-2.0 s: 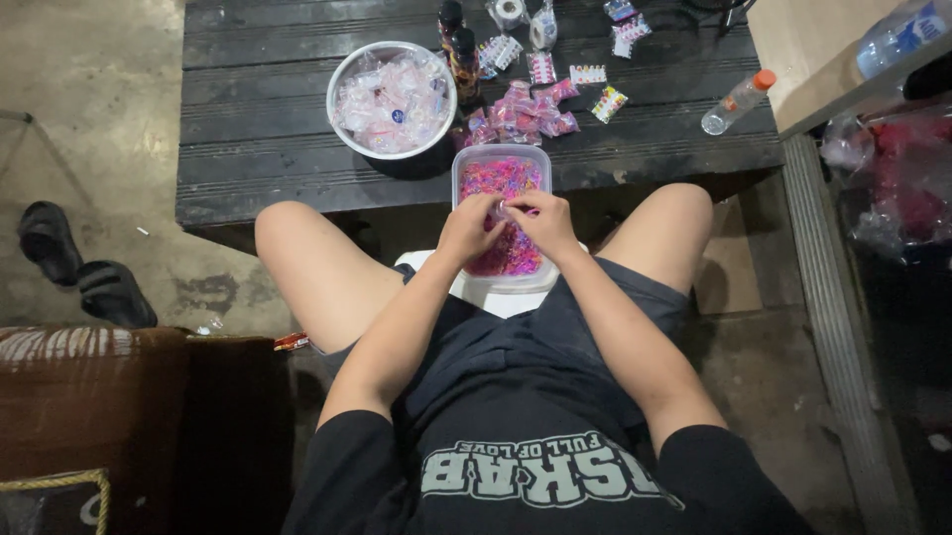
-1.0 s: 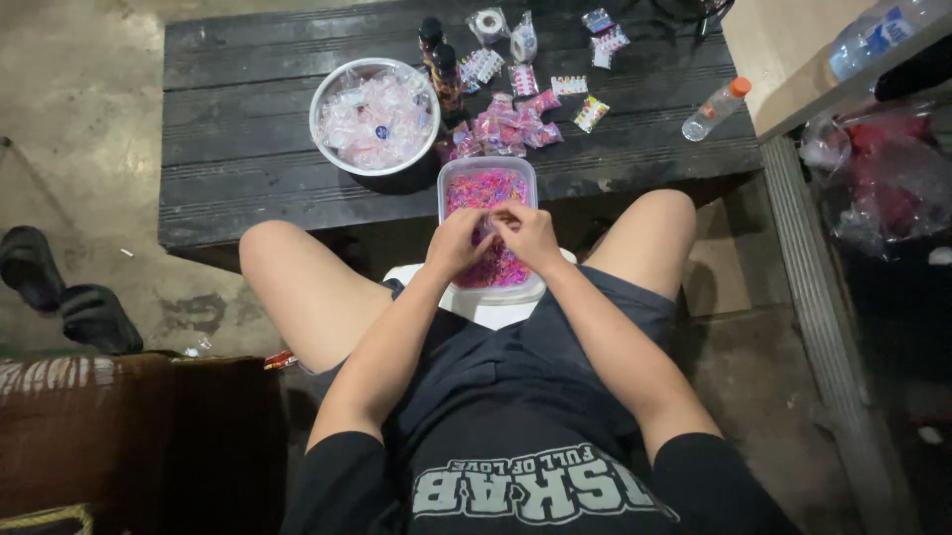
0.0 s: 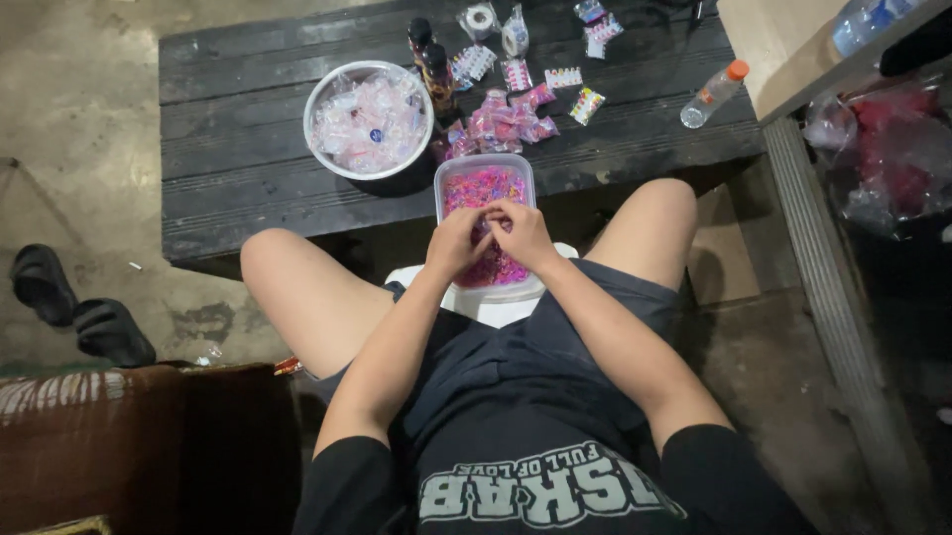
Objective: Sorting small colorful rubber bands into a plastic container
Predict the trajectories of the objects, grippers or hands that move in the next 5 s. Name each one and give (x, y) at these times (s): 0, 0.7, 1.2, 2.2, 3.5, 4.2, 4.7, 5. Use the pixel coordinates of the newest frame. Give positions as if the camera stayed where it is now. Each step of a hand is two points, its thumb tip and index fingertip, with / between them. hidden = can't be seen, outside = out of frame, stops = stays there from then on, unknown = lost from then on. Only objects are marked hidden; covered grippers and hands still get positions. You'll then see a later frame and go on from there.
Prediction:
right hand: (489, 223)/(483, 211) (503, 220)/(501, 211) (495, 236)/(492, 229) (507, 215)/(507, 206) (523, 217)/(516, 215) (520, 217)/(522, 207) (503, 222)/(507, 214) (496, 224)/(503, 217)

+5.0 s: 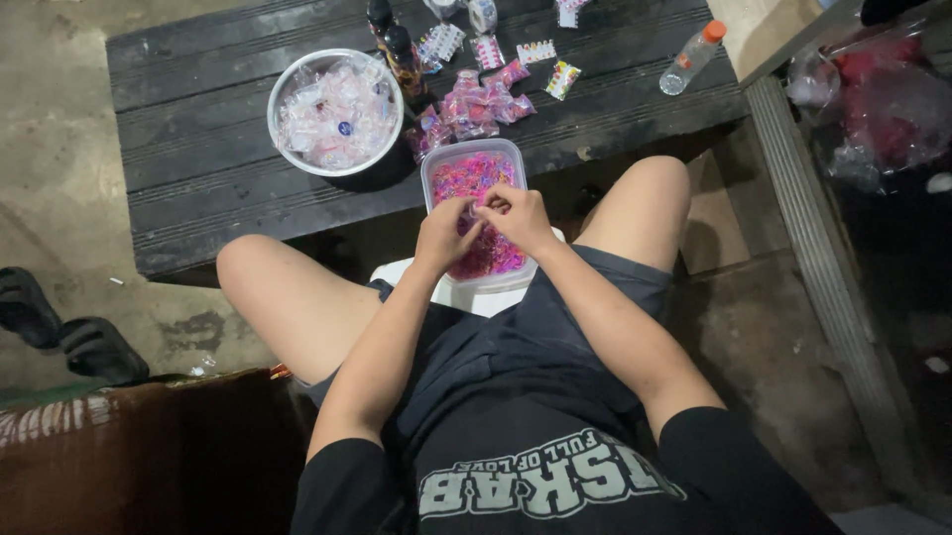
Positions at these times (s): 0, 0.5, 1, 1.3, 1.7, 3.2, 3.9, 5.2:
right hand: (476, 213)/(482, 206) (475, 210)/(475, 202) (472, 211)/(469, 194) (475, 208)/(469, 186) (483, 195)/(481, 182) (470, 209)/(469, 181) (489, 217)/(485, 200) (492, 203)/(489, 197)

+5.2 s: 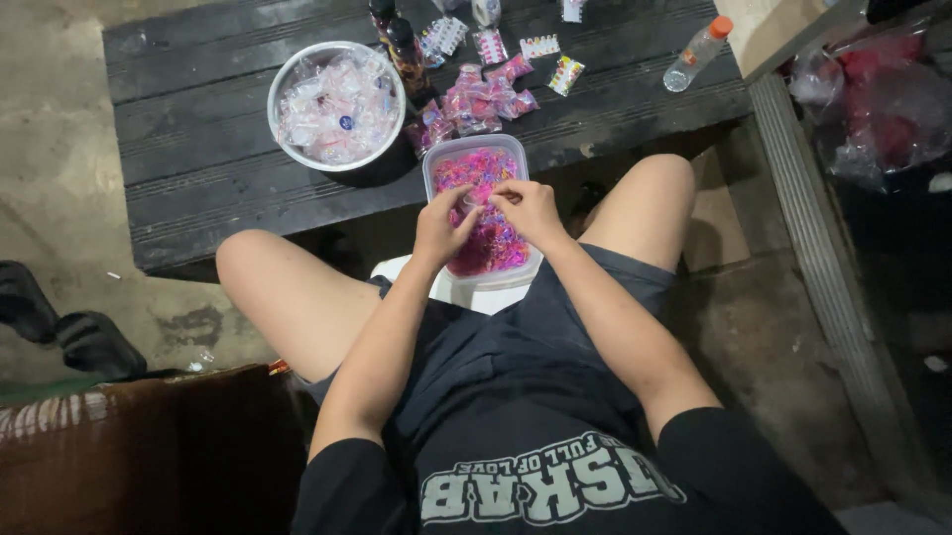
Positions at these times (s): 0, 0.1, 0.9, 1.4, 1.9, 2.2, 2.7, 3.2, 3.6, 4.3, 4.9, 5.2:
small clear plastic container: (466, 204) (466, 201) (470, 209) (473, 209) (454, 196) (460, 177) (467, 166) (468, 153) (464, 147) stops
left hand: (482, 209)/(473, 186) (482, 211)/(474, 187) (483, 217)/(479, 192) (482, 215)/(477, 191) (477, 203)/(467, 178) (474, 190)/(468, 165) (483, 174)/(477, 148) (481, 161)/(474, 137) stops
right hand: (493, 197)/(490, 190) (492, 194)/(490, 187) (479, 203)/(476, 199) (480, 204)/(486, 194) (497, 184)/(499, 175) (489, 192)/(492, 184) (489, 187)/(487, 178) (486, 168)/(479, 159) (481, 158)/(475, 149) (479, 136)/(475, 128) (472, 147)/(471, 144) (474, 148)/(473, 146)

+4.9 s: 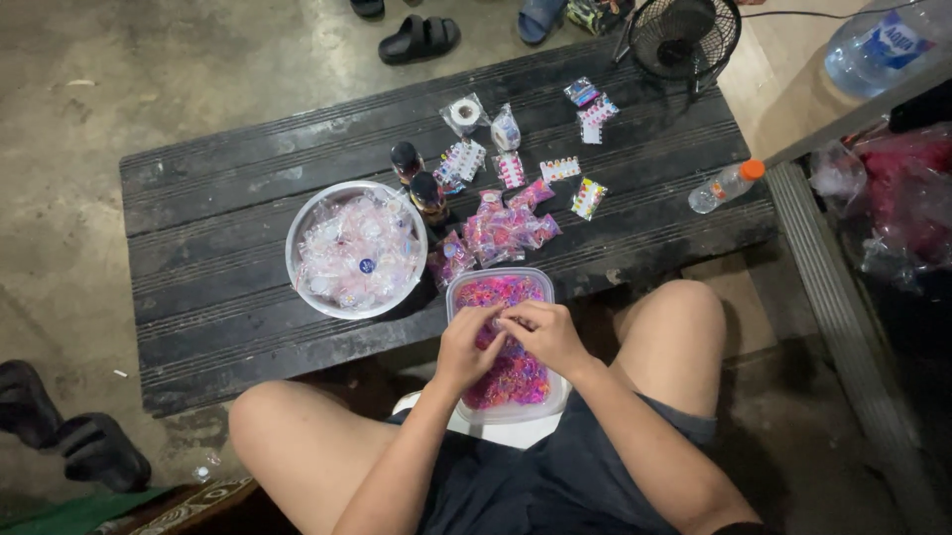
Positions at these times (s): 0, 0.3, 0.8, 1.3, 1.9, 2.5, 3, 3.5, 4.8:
right hand: (502, 320)/(501, 318) (504, 320)/(503, 318) (504, 321)/(501, 314) (521, 312)/(516, 291) (513, 340)/(505, 326) (514, 320)/(511, 317) (506, 326)/(503, 324) (503, 321)/(502, 314) (507, 316)/(514, 308)

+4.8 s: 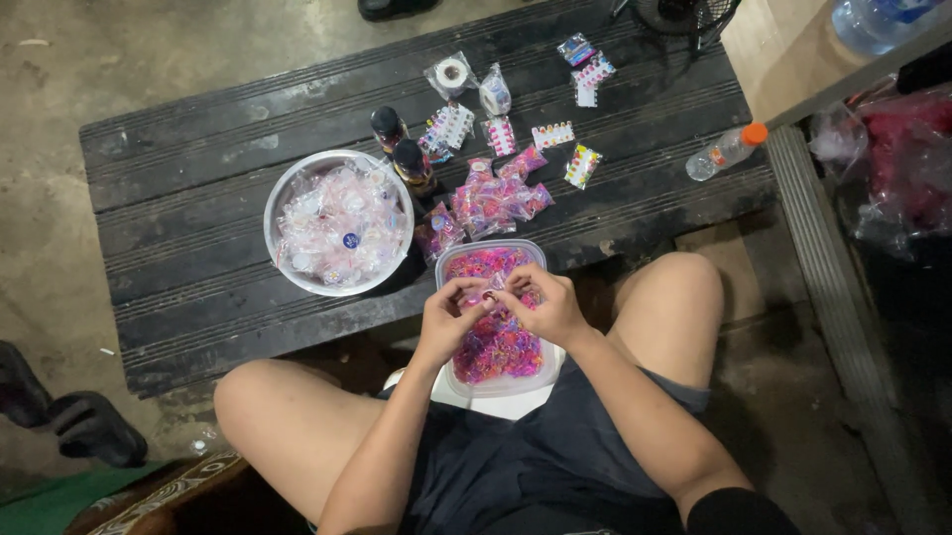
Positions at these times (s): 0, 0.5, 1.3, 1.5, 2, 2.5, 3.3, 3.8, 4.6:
left hand: (493, 302)/(486, 280) (499, 311)/(494, 276) (498, 322)/(499, 286) (498, 322)/(501, 289) (496, 324)/(499, 298) (500, 324)/(497, 286) (489, 310)/(491, 285) (493, 299)/(483, 278) (496, 302)/(482, 279)
right hand: (498, 292)/(506, 284) (487, 298)/(497, 292) (485, 314)/(482, 266) (483, 317)/(482, 260) (481, 322)/(478, 265) (479, 309)/(475, 256) (484, 310)/(477, 267) (501, 283)/(498, 267) (503, 309)/(497, 303)

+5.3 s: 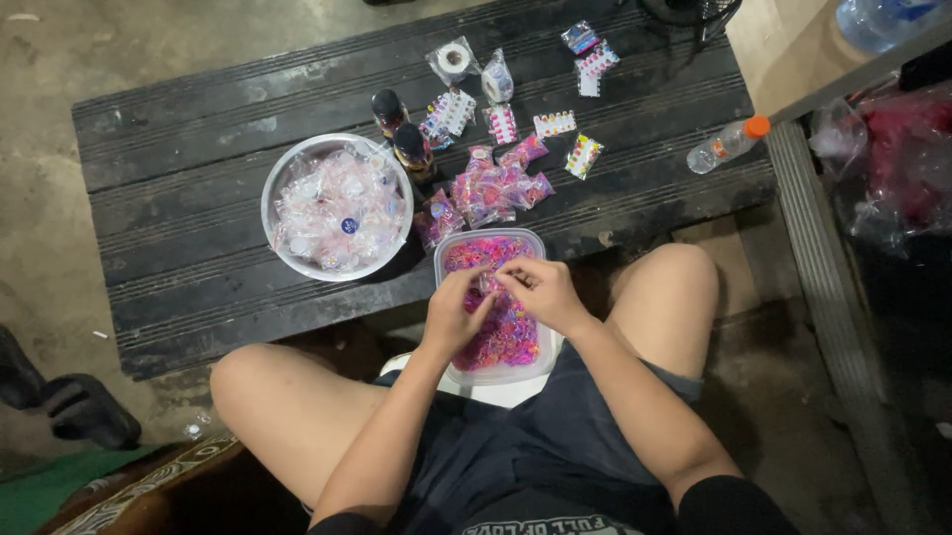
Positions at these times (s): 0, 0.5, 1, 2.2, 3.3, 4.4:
right hand: (496, 278)/(495, 274) (489, 288)/(488, 286) (488, 284)/(491, 287) (491, 289)/(487, 293) (483, 296)/(491, 297) (508, 272)/(505, 272)

